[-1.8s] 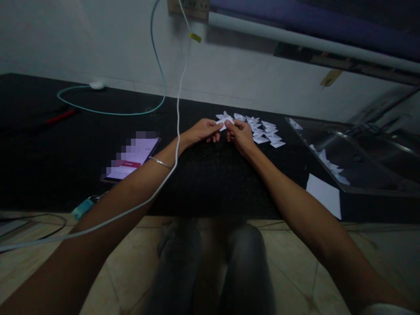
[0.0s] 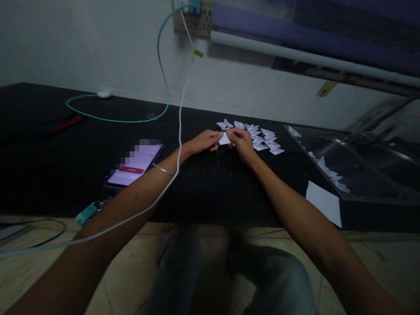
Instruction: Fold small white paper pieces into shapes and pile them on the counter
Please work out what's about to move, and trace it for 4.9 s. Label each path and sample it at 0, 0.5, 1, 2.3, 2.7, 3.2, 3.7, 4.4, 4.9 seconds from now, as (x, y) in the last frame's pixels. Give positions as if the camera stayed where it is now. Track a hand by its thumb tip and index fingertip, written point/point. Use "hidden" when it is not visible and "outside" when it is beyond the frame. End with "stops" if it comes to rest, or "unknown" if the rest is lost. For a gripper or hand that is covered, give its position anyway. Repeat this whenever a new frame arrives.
small folded white paper: (224, 138) (225, 137) (225, 133) (224, 133) (225, 129) (225, 133) (227, 136) stops
right hand: (225, 131)/(227, 138) (228, 126)/(230, 138) (218, 135)/(220, 127) (224, 132)/(226, 133) (223, 135)/(225, 135) (226, 132)/(229, 135) (226, 132)/(229, 136) (225, 130)/(228, 135) (225, 130)/(230, 130)

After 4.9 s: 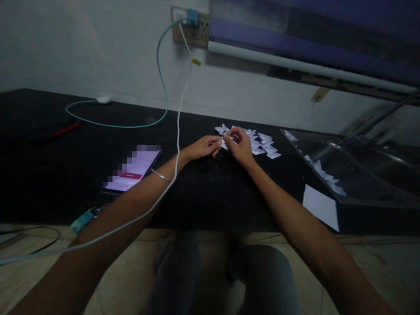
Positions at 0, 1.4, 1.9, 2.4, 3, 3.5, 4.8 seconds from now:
left hand: (226, 143)/(219, 151) (221, 139)/(216, 147) (224, 136)/(216, 146) (220, 130)/(218, 140) (220, 138)/(218, 144) stops
right hand: (223, 135)/(227, 135) (219, 137)/(220, 141) (225, 133)/(227, 147) (218, 143)/(214, 133) (224, 138)/(224, 139) (224, 139)/(224, 140) (219, 146)/(214, 147)

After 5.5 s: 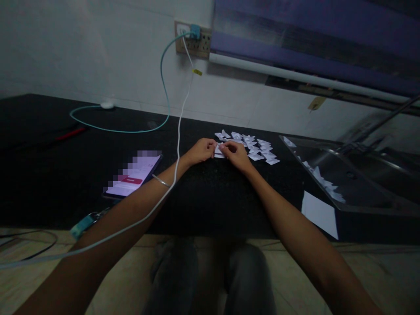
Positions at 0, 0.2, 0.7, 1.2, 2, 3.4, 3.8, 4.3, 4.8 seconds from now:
small folded white paper: (219, 151) (218, 151) (219, 153) (221, 149) (221, 149) (221, 155) (216, 138) stops
left hand: (216, 146)/(215, 154) (216, 146)/(215, 154) (216, 146)/(214, 154) (220, 146)/(214, 157) (222, 147)/(218, 157) (227, 155)/(216, 164) (222, 141)/(214, 155) (217, 142)/(214, 153) (219, 145)/(219, 150)
right hand: (219, 145)/(220, 150) (218, 147)/(223, 157) (217, 149)/(221, 157) (220, 145)/(221, 151) (220, 147)/(222, 145) (219, 145)/(227, 142) (219, 144)/(217, 139) (215, 150)/(213, 138) (218, 150)/(213, 141)

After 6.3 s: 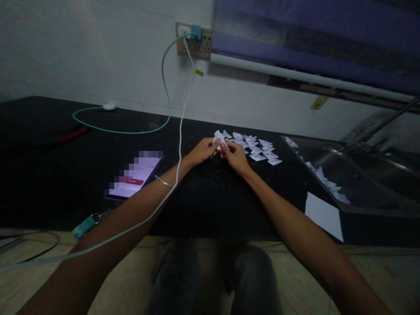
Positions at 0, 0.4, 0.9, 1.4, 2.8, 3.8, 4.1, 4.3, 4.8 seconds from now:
left hand: (224, 139)/(219, 153) (219, 135)/(212, 146) (220, 133)/(217, 142) (219, 135)/(220, 138) (220, 140)/(222, 137) (224, 140)/(223, 148) (222, 134)/(222, 142) (220, 135)/(218, 140) (219, 138)/(216, 142)
right hand: (220, 142)/(222, 154) (221, 141)/(223, 152) (223, 141)/(223, 149) (228, 140)/(227, 139) (227, 140)/(230, 141) (226, 141)/(229, 141) (227, 139)/(229, 142) (221, 143)/(222, 144) (219, 149)/(220, 147)

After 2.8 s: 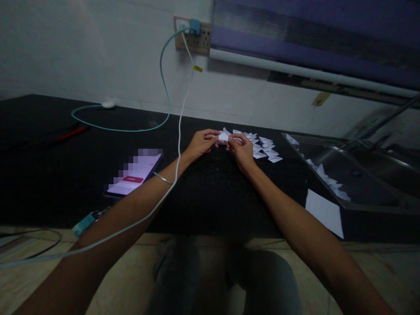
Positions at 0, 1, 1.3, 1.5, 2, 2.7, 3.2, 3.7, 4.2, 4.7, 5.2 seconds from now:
left hand: (220, 138)/(222, 134) (224, 138)/(223, 145) (221, 131)/(222, 140) (219, 132)/(218, 137) (218, 135)/(216, 139) (220, 137)/(219, 139) (220, 136)/(217, 142) (219, 133)/(217, 140) stops
right hand: (227, 137)/(230, 138) (226, 138)/(229, 139) (227, 136)/(228, 139) (220, 140)/(221, 141) (219, 146)/(220, 144) (220, 146)/(218, 150) (224, 142)/(224, 147) (225, 141)/(224, 143) (223, 142)/(223, 144) (221, 142)/(221, 143) (219, 141)/(220, 147)

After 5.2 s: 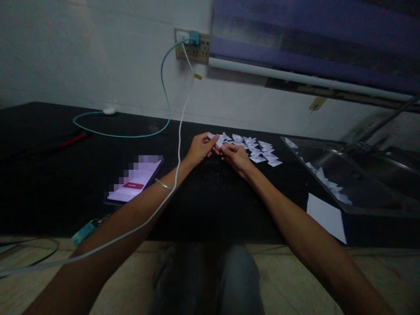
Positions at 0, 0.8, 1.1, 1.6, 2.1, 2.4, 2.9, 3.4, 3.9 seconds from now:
small folded white paper: (217, 140) (216, 143) (215, 144) (220, 150) (220, 150) (220, 152) (219, 152) (219, 156) (220, 149)
left hand: (220, 136)/(217, 143) (218, 138)/(219, 144) (216, 131)/(214, 147) (224, 146)/(224, 155) (227, 150)/(230, 154) (224, 145)/(226, 158) (223, 144)/(225, 159) (223, 148)/(224, 158) (221, 148)/(217, 152)

